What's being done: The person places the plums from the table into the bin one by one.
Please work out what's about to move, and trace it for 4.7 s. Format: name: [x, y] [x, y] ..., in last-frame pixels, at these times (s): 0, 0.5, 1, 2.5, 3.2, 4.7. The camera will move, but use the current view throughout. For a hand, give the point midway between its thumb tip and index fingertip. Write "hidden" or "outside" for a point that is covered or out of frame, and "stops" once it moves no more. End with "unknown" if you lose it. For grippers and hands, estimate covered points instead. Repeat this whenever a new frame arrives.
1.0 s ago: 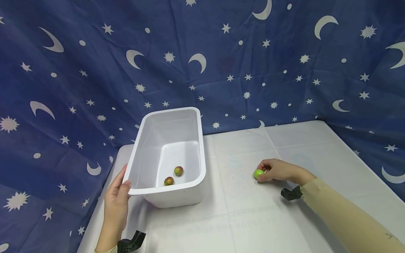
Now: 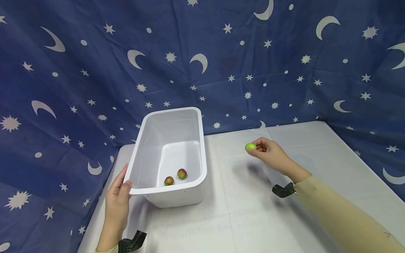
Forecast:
green plum: [251, 148] [236, 143] [209, 134] [167, 160] [182, 180] [182, 180]
right hand: [248, 150] [234, 145] [207, 137] [168, 163] [167, 161] [231, 147]

